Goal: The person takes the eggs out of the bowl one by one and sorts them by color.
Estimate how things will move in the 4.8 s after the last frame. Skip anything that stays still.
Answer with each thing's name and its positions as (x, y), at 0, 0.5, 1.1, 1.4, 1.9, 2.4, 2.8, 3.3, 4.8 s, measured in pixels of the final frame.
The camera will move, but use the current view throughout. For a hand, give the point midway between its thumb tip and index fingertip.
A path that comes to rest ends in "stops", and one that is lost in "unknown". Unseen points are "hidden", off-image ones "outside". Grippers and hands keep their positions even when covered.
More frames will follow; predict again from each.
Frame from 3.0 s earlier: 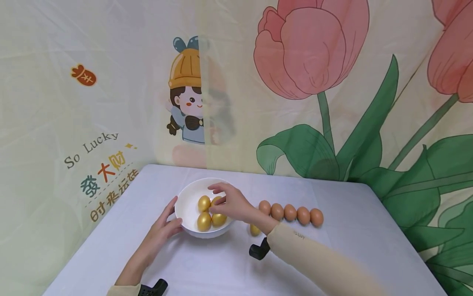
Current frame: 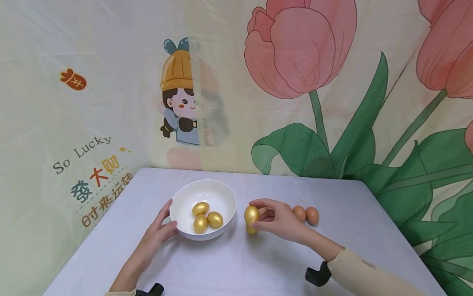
golden egg: (251, 215) (268, 224) stops
right hand: (249, 216) (265, 226) (265, 229) (265, 227) (265, 226) (267, 227) (272, 226) (268, 214) (210, 195)

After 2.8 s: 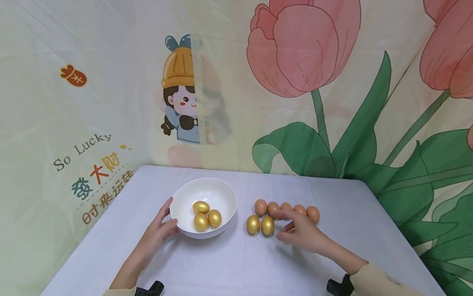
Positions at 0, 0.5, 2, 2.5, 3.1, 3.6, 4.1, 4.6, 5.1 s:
golden egg: (201, 207) (201, 207) (201, 207) (201, 207) (198, 208) (196, 208) (196, 205) (204, 200) (230, 206)
right hand: (273, 225) (269, 213) (211, 194) (199, 197) (194, 206) (192, 209) (192, 205) (200, 201) (226, 207)

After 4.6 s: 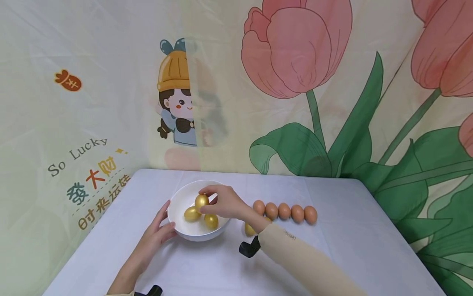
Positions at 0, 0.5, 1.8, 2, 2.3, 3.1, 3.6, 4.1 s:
golden egg: (201, 202) (227, 208) (281, 225) stops
right hand: (197, 203) (223, 209) (280, 226) (280, 227) (279, 228) (279, 226) (287, 225) (271, 216)

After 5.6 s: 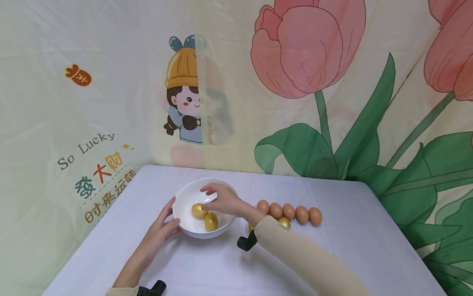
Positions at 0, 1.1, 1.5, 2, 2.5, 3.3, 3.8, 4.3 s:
golden egg: (199, 211) (194, 211) (199, 202) (215, 200) (255, 205) (298, 219) (300, 228) (299, 230)
right hand: (199, 201) (189, 212) (193, 203) (210, 201) (251, 206) (296, 220) (297, 228) (296, 230)

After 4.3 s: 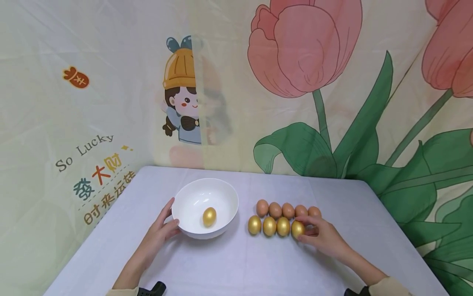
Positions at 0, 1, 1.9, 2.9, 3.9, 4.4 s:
golden egg: (209, 217) (209, 217) (209, 217) (209, 217) (191, 218) (187, 219)
right hand: (295, 230) (300, 225) (254, 209) (205, 210) (188, 218) (185, 220)

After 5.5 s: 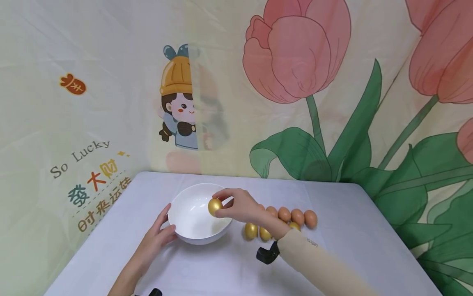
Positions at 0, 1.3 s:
golden egg: (215, 207) (312, 232)
right hand: (211, 208) (311, 231)

